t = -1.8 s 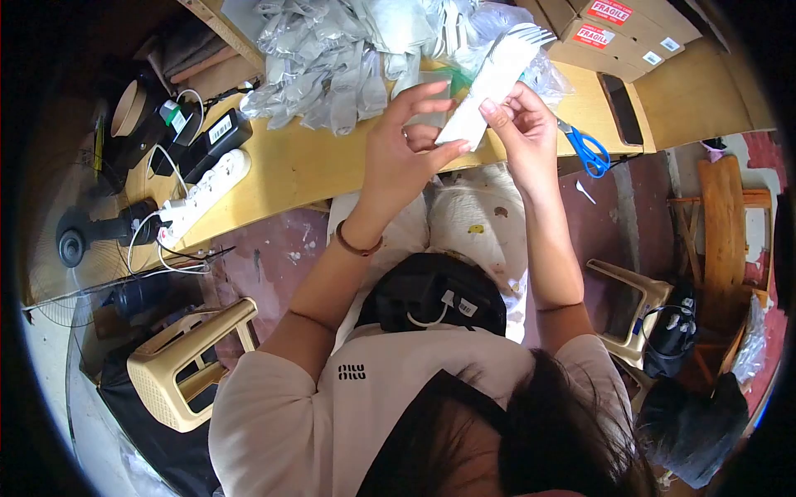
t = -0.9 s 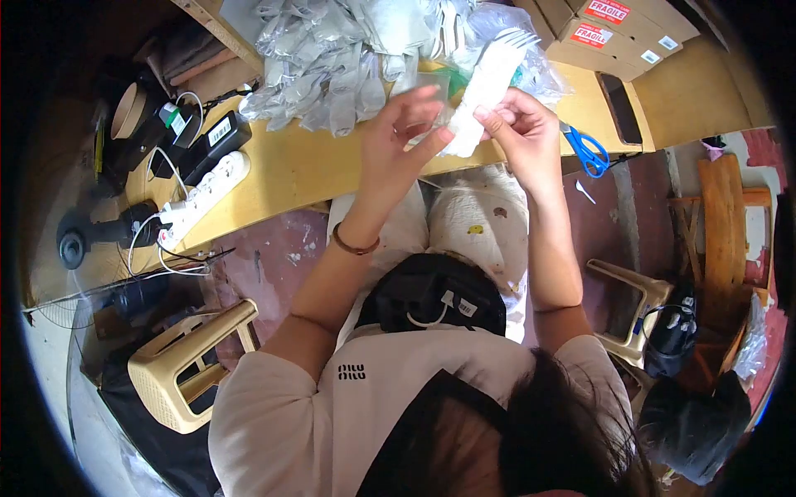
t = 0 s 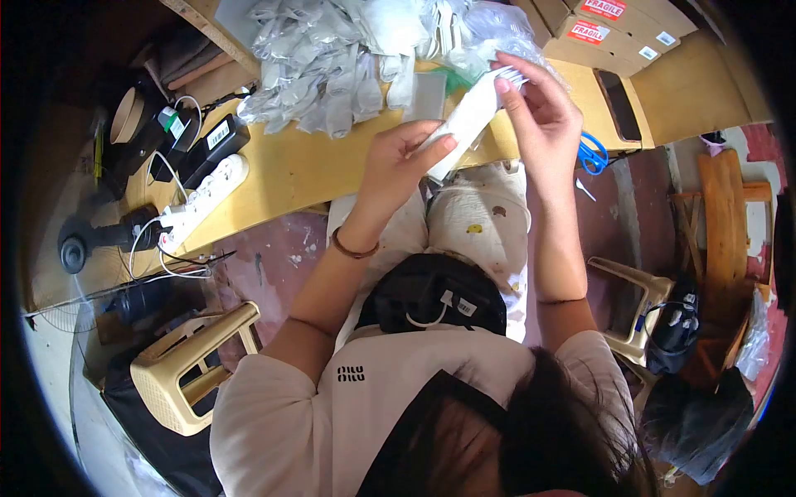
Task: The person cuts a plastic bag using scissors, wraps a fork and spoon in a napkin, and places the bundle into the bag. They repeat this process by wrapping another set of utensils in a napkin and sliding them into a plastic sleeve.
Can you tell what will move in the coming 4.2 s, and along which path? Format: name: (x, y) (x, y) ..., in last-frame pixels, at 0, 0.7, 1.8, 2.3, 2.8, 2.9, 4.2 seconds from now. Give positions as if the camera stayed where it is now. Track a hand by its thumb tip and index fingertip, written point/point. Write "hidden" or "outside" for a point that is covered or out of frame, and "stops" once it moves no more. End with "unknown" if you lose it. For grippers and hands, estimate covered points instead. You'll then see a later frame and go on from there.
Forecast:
napkin-wrapped cutlery in clear sleeve: (468, 122) (434, 177) (450, 161) (445, 77) (429, 104) (430, 112) (430, 112)
blue-handled scissors: (586, 147) (586, 147) (586, 147) (586, 147) (586, 147) (586, 147) (609, 201)
left hand: (451, 141)/(453, 135) (458, 146)/(450, 112) (465, 142)/(460, 139) (448, 166)/(456, 160) (415, 143)/(411, 132) (423, 140)/(416, 124) (521, 182)/(521, 187)
right hand: (501, 85)/(499, 60) (471, 138)/(471, 132) (475, 155)/(492, 96) (460, 148)/(448, 135) (449, 152)/(445, 134) (478, 146)/(476, 127) (626, 220)/(622, 212)

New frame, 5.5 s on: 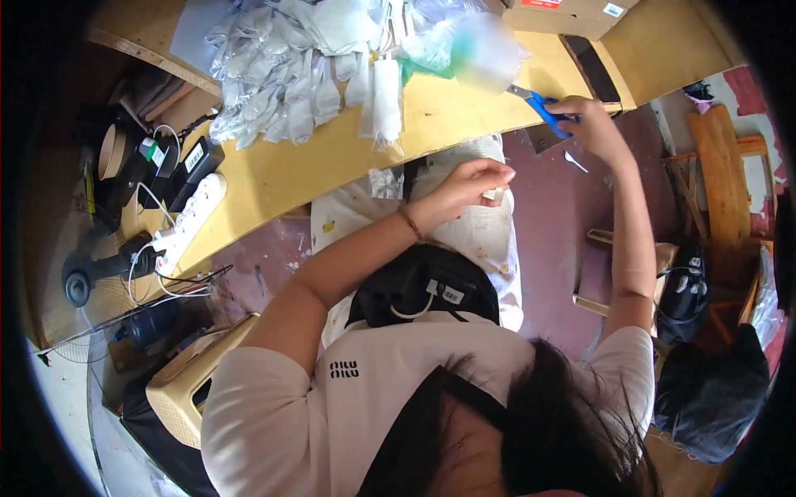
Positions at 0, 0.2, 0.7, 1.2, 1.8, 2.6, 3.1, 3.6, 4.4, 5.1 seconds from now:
napkin-wrapped cutlery in clear sleeve: (387, 104) (387, 104) (387, 104) (387, 104) (387, 104) (387, 104) (386, 93) (397, 112) (416, 124) (402, 122)
small clear tape roll: (494, 190) (502, 182) (517, 179) (502, 148) (474, 234) hidden hidden hidden hidden hidden
left hand: (508, 176)/(511, 175) (513, 193)/(517, 173) (524, 176)/(527, 175) (513, 144)/(509, 140) (472, 249)/(489, 227) (379, 161)/(380, 155) (391, 113)/(382, 112) (387, 138)/(365, 112) (402, 139)/(396, 102) (401, 116)/(387, 88)
right hand: (564, 127)/(549, 106) (529, 128)/(528, 121) (512, 140)/(518, 134) (504, 117)/(503, 102) (497, 149)/(489, 156) (489, 128)/(488, 137) (404, 128)/(421, 77) (411, 97)/(456, 66) (429, 117)/(506, 85) (420, 117)/(437, 76)

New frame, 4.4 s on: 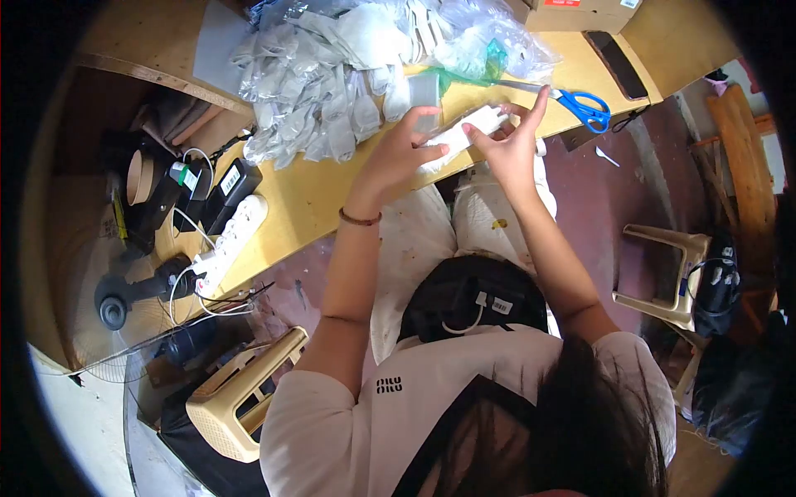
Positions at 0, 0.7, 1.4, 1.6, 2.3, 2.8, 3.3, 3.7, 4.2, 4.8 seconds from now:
napkin-wrapped cutlery in clear sleeve: (460, 137) (446, 136) (443, 140) (444, 139) (443, 137) (439, 136) (438, 139) (437, 138) (442, 136) (460, 130)
left hand: (449, 153)/(437, 115) (446, 130)/(429, 102) (425, 148)/(431, 133) (430, 145)/(432, 135) (440, 145)/(424, 119) (439, 146)/(418, 114) (438, 145)/(419, 114) (438, 144)/(418, 114) (439, 146)/(419, 116) (443, 152)/(438, 134)
right hand: (473, 129)/(544, 93) (463, 129)/(477, 87) (452, 130)/(480, 83) (453, 129)/(482, 82) (457, 126)/(459, 127) (451, 132)/(459, 135) (446, 129)/(462, 130) (438, 136)/(463, 132) (450, 125)/(479, 116) (503, 93)/(504, 89)

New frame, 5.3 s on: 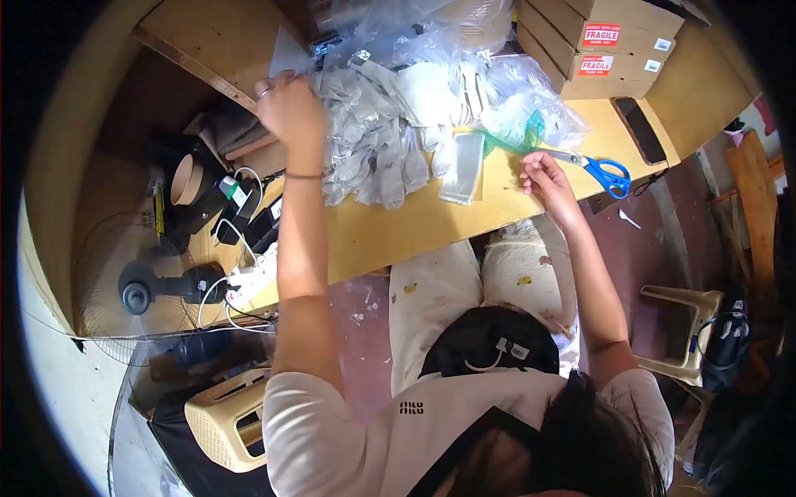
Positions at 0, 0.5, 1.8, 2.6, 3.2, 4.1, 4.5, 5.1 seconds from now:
white plastic spoon: hidden hidden (502, 66) (510, 74) (568, 75) (547, 153) stops
white plastic fork: hidden hidden hidden hidden (544, 85) (540, 149) stops
left hand: (308, 84)/(304, 80) (443, 92)/(427, 86) (441, 100)/(429, 97) (436, 93)/(424, 96) (429, 93)/(423, 93) (451, 112)/(438, 103) (455, 105)/(444, 98) (449, 104)/(443, 102)
right hand: (530, 167)/(525, 161) (532, 165)/(525, 161) (535, 82)/(533, 70) (530, 87)/(538, 84) (547, 101)/(554, 117) (526, 159)/(537, 185) (525, 159)/(535, 184) unknown

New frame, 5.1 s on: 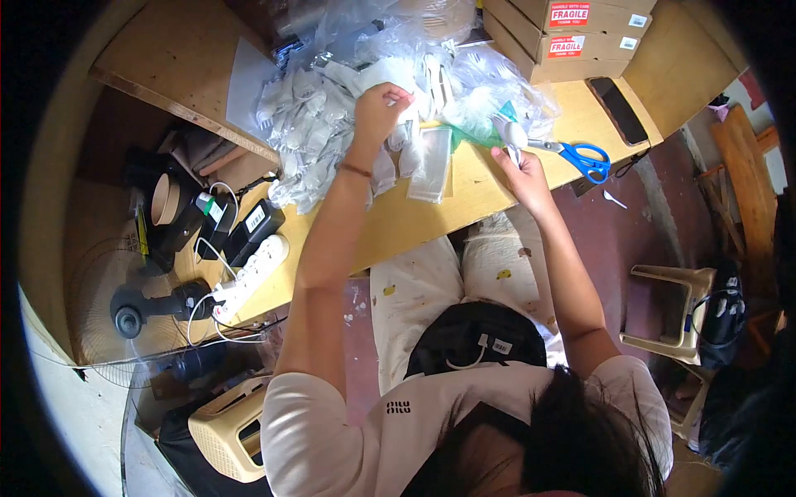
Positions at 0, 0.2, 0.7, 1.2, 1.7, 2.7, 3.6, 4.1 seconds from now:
white plastic spoon: (516, 144) (516, 145) (516, 145) (516, 142) (517, 140) (509, 137) (458, 173) (457, 176)
white plastic fork: (509, 141) (508, 141) (509, 142) (509, 140) (508, 138) (478, 132) (455, 164) (470, 171)
white paper napkin: (400, 92) (400, 95) (398, 98) (354, 82) (386, 130) (431, 153) (428, 158) (439, 161)
left hand: (412, 100)/(406, 98) (411, 102)/(407, 99) (394, 92)/(393, 90) (340, 82)/(345, 77) (339, 107)/(376, 94) (420, 153)/(388, 108) (431, 155)/(440, 145) (457, 170)/(457, 156)

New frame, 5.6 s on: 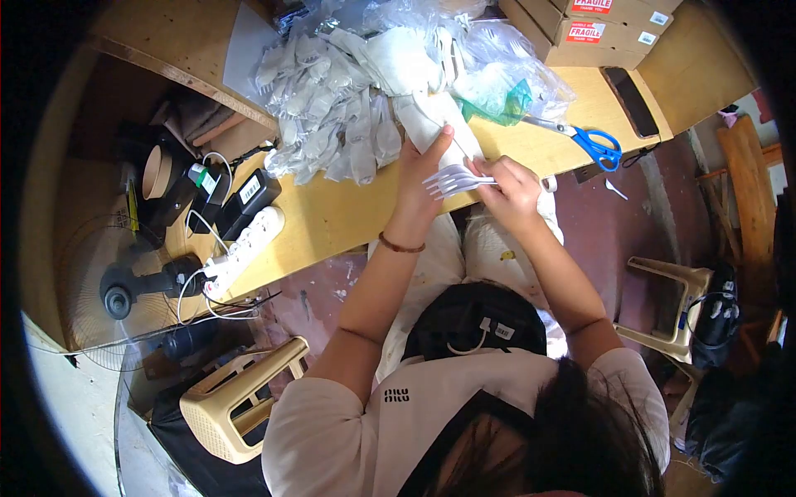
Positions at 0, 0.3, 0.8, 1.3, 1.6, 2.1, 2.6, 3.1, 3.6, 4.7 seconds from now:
white plastic spoon: (453, 139) (453, 140) (454, 145) (454, 143) (455, 143) (456, 142) (456, 144) (453, 141) (464, 145) (465, 199)
white plastic fork: (468, 181) (490, 122) (442, 130) (440, 131) (441, 131) (442, 131) (442, 134) (433, 136) (446, 149) (448, 198)
white paper napkin: (437, 132) (437, 140) (444, 145) (442, 142) (444, 143) (450, 145) (451, 145) (450, 144) (459, 150) (467, 191)
left hand: (446, 129)/(441, 114) (443, 132)/(435, 117) (454, 142)/(441, 118) (451, 144)/(435, 119) (437, 142)/(432, 119) (425, 140)/(441, 121) (422, 136)/(434, 116) (426, 128)/(417, 116) (433, 141)/(417, 133) (445, 205)/(437, 189)
right hand: (471, 170)/(480, 164) (493, 148)/(487, 151) (476, 149)/(478, 142) (468, 160)/(470, 141) (469, 162)/(472, 143) (473, 159)/(474, 142) (473, 159)/(471, 141) (492, 157)/(495, 136) (479, 175)/(498, 154) (506, 184)/(483, 180)

